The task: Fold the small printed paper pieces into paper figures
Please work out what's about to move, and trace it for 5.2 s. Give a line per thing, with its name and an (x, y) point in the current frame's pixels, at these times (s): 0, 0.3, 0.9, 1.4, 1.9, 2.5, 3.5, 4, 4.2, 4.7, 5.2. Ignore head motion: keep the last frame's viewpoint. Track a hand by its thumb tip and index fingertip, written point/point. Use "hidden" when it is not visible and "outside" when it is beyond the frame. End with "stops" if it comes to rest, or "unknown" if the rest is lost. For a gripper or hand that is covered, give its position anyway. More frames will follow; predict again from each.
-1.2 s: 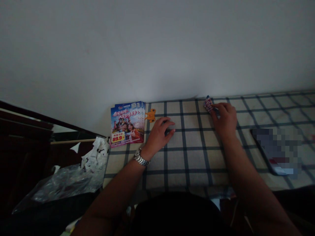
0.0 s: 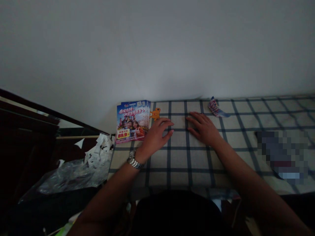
colorful printed flyer with white back: (132, 123) (132, 123) (132, 123) (132, 123) (131, 124) (131, 124) (176, 122) (181, 126) stops
left hand: (172, 131)/(174, 126) (145, 132)/(148, 128) (138, 140)/(140, 131) (133, 136)/(136, 132) (137, 136)/(135, 136) (135, 132)/(134, 136) (181, 143)/(182, 140) (187, 147)/(190, 141) (184, 139)/(186, 136) (178, 132)/(178, 118) (178, 132)/(178, 118)
right hand: (189, 129)/(186, 119) (190, 128)/(187, 119) (190, 127)/(187, 119) (189, 127)/(187, 119) (189, 127)/(187, 119) (189, 127)/(187, 119) (193, 123)/(189, 116) (186, 128)/(184, 118) (186, 129)/(183, 119) (188, 127)/(185, 119) (188, 138)/(183, 124)

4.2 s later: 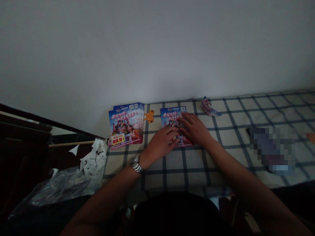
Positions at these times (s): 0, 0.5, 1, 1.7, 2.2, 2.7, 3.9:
left hand: (179, 140)/(181, 136) (173, 132)/(173, 119) (174, 132)/(172, 118) (175, 141)/(177, 129) (175, 146)/(177, 130) (174, 143)/(177, 130) (171, 133)/(172, 129)
right hand: (181, 129)/(178, 119) (183, 127)/(179, 119) (183, 139)/(178, 125) (183, 140)/(178, 123) (183, 140)/(178, 123) (183, 140)/(179, 125) (186, 133)/(184, 129)

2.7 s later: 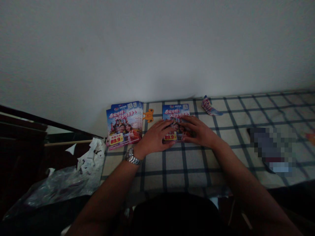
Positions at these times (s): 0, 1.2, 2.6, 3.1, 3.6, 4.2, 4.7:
colorful printed flyer with white back: (176, 123) (175, 124) (176, 131) stops
left hand: (174, 143)/(177, 129) (171, 132)/(172, 129) (169, 130)/(170, 124) (169, 130)/(168, 121) (167, 129)/(168, 121) stops
right hand: (183, 140)/(179, 125) (186, 133)/(184, 129) (184, 130)/(184, 126) (184, 129)/(184, 126) (185, 129)/(183, 124) stops

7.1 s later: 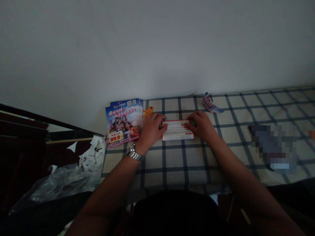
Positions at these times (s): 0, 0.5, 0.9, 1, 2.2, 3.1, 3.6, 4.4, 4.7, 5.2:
left hand: (166, 125)/(166, 120) (166, 125)/(166, 120) (166, 125)/(166, 120) (167, 125)/(166, 121) (164, 126)/(173, 126) (173, 133)/(174, 126) (174, 133)/(176, 124) (176, 136)/(176, 124) stops
right hand: (187, 124)/(188, 121) (187, 124)/(188, 121) (187, 123)/(187, 121) (187, 124)/(188, 121) (185, 124)/(185, 125) (183, 127)/(182, 127) (182, 133)/(182, 125) (181, 136)/(182, 126) stops

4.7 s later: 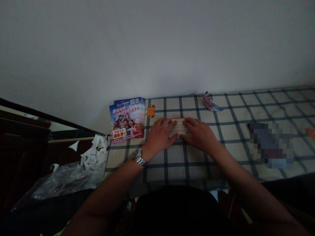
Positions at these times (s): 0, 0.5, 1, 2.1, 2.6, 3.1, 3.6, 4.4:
right hand: (182, 134)/(182, 124) (181, 135)/(182, 124) (180, 135)/(182, 123) (181, 135)/(183, 123) (182, 136)/(183, 123) (182, 136)/(182, 123) (186, 132)/(183, 122) (187, 127)/(180, 122)

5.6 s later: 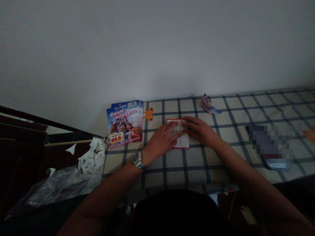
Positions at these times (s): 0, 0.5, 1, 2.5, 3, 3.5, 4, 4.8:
right hand: (187, 131)/(182, 126) (189, 129)/(188, 130) (189, 128)/(187, 129) (189, 125)/(188, 124) (188, 128)/(188, 127) (190, 134)/(189, 132) (190, 138)/(188, 133) (191, 146)/(188, 136)

